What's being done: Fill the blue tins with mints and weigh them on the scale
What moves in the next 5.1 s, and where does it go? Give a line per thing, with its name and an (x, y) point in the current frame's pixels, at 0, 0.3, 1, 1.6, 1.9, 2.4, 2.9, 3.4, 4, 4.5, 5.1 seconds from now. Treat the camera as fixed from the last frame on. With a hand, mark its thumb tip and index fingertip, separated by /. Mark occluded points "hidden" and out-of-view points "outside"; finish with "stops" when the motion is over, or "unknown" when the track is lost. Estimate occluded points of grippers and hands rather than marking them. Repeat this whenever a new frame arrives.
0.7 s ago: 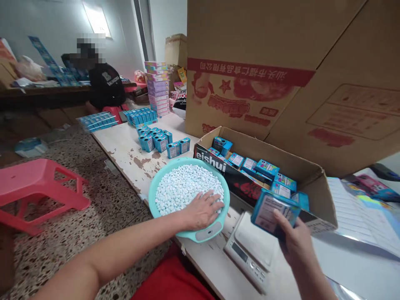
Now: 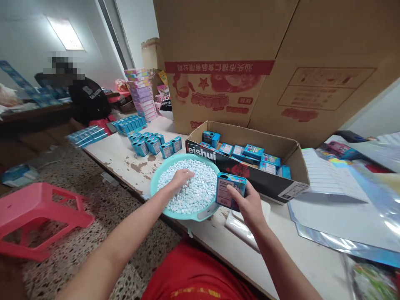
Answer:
blue mint tin: (230, 191) (202, 175) (196, 173) (202, 174) (203, 177) (210, 174) (210, 175) (197, 175) stops
left hand: (195, 173)/(190, 176) (186, 149)/(184, 155) (189, 144)/(187, 150) (197, 147)/(193, 149) (202, 149)/(199, 152) (195, 178)/(191, 180) (195, 176)/(189, 177) (186, 150)/(184, 156) (195, 149)/(189, 155) (198, 148)/(192, 155) (197, 150)/(192, 157)
right hand: (227, 186)/(229, 182) (196, 177)/(202, 173) (191, 176)/(196, 170) (198, 177)/(201, 171) (198, 179)/(201, 173) (207, 176)/(211, 170) (208, 176)/(212, 171) (192, 179)/(196, 175) (195, 180)/(198, 174) stops

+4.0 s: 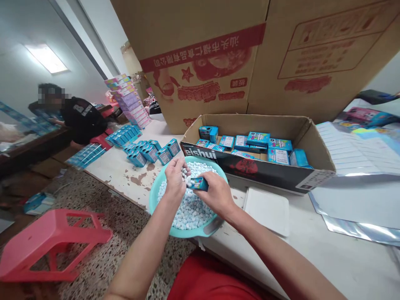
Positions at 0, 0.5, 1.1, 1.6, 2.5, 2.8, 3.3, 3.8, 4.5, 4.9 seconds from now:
blue mint tin: (199, 183) (199, 187) (199, 184) (248, 192) (279, 203) stops
blue mint tin: (258, 139) (258, 139) (258, 139) (258, 139) (258, 139) (255, 138) (285, 134) (392, 270) (347, 249) (347, 249)
left hand: (186, 156)/(182, 162) (189, 154)/(185, 162) (190, 155)/(185, 165) (195, 176)/(193, 177) (199, 203)/(202, 194) (200, 207)/(202, 196) (199, 204)/(201, 199) (200, 200)/(200, 196) (184, 172)/(183, 173) (184, 168)/(184, 172)
right hand: (195, 189)/(197, 181) (195, 190)/(198, 181) (196, 189)/(197, 181) (245, 197)/(252, 186) (266, 140)/(265, 132) (256, 147)/(257, 132) (282, 151)/(279, 129) (363, 274)/(358, 248) (356, 260)/outside (278, 207)/(300, 191)

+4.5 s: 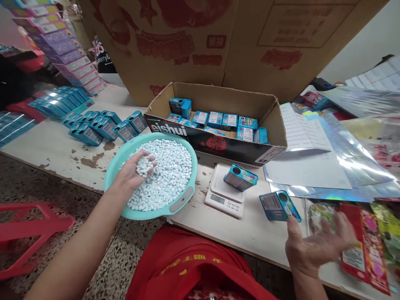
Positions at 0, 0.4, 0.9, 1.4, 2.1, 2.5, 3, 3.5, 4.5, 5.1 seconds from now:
blue mint tin: (241, 178) (241, 178) (201, 162) (169, 164) (200, 166) (239, 175) stops
blue mint tin: (279, 206) (279, 206) (279, 206) (279, 206) (279, 206) (279, 206) (279, 206) (273, 226) (218, 226) (224, 212)
left hand: (145, 152)/(144, 153) (146, 148)/(145, 153) (141, 128)/(144, 142) (140, 118)/(143, 136) (156, 149)/(153, 153) (160, 190)/(158, 172) (167, 186)/(162, 170) (161, 181)/(162, 173) (140, 155)/(142, 156) (144, 154)/(146, 159)
right hand: (285, 214)/(338, 210) (237, 181)/(257, 165) (196, 166)/(203, 155) (162, 169)/(166, 159) (193, 171)/(200, 159) (235, 175)/(246, 168) (273, 202)/(300, 197) (270, 225)/(282, 220) (213, 232)/(219, 215) (224, 215)/(228, 202)

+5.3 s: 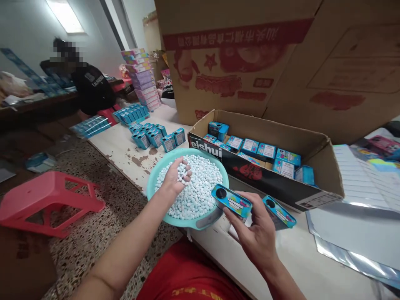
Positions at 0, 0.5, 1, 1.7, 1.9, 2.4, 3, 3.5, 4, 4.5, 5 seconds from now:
blue mint tin: (232, 203) (196, 178) (198, 181) (202, 181) (202, 181) (225, 177) (198, 179) (198, 178) (199, 178) (200, 175) (204, 176)
left hand: (185, 157)/(184, 162) (185, 141)/(184, 150) (187, 143)/(191, 158) (195, 149)/(196, 156) (190, 145)/(192, 152) (208, 182)/(204, 176) (188, 149)/(185, 151) (191, 148)/(187, 150) (193, 148)/(189, 151) (191, 144)/(190, 148) (193, 143)/(193, 149)
right hand: (227, 204)/(233, 194) (189, 180)/(194, 174) (192, 183)/(196, 176) (195, 184)/(198, 176) (199, 185)/(203, 177) (221, 176)/(227, 166) (191, 183)/(196, 176) (190, 183)/(196, 173) (192, 182)/(197, 172) (195, 179)/(200, 170) (197, 179)/(201, 171)

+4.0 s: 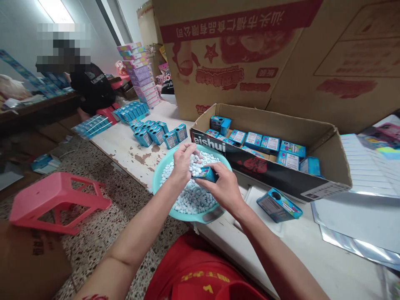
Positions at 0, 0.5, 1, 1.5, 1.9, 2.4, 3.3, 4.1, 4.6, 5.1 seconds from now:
blue mint tin: (279, 206) (279, 206) (279, 206) (279, 206) (279, 206) (279, 206) (279, 206) (286, 207) (175, 127) (158, 154)
blue mint tin: (204, 174) (206, 172) (209, 172) (207, 170) (207, 172) (222, 183) (343, 267) (335, 263) (352, 268) (283, 207)
left hand: (198, 145)/(193, 148) (195, 141)/(194, 145) (198, 140)/(198, 146) (197, 140)/(196, 145) (198, 140)/(197, 145) (195, 157)/(194, 159) (194, 166)/(190, 169) (276, 207)/(295, 200) (183, 131)/(174, 124) (172, 145)/(167, 154)
right hand: (198, 179)/(202, 168) (201, 176)/(205, 167) (202, 176)/(207, 167) (201, 176)/(205, 167) (201, 177)/(206, 167) (221, 185)/(227, 174) (343, 265)/(369, 274) (332, 263)/(361, 276) (338, 257)/(359, 275) (279, 207)/(286, 206)

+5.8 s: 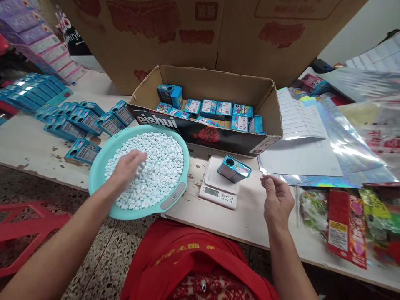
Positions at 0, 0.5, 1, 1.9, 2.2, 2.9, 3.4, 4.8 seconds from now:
blue mint tin: (234, 169) (224, 160) (161, 162) (229, 173) (230, 172) (230, 173) (189, 162) (229, 172)
left hand: (147, 154)/(144, 159) (131, 149)/(129, 154) (125, 126)/(129, 136) (142, 184)/(139, 174) (143, 183)/(142, 176) (146, 183)/(145, 177) (133, 148)/(150, 150) (160, 185)/(161, 179)
right hand: (268, 180)/(267, 177) (218, 167)/(229, 156) (155, 170)/(160, 159) (230, 176)/(237, 169) (251, 185)/(256, 175) (239, 185)/(248, 175) (195, 170)/(197, 157) (240, 183)/(247, 173)

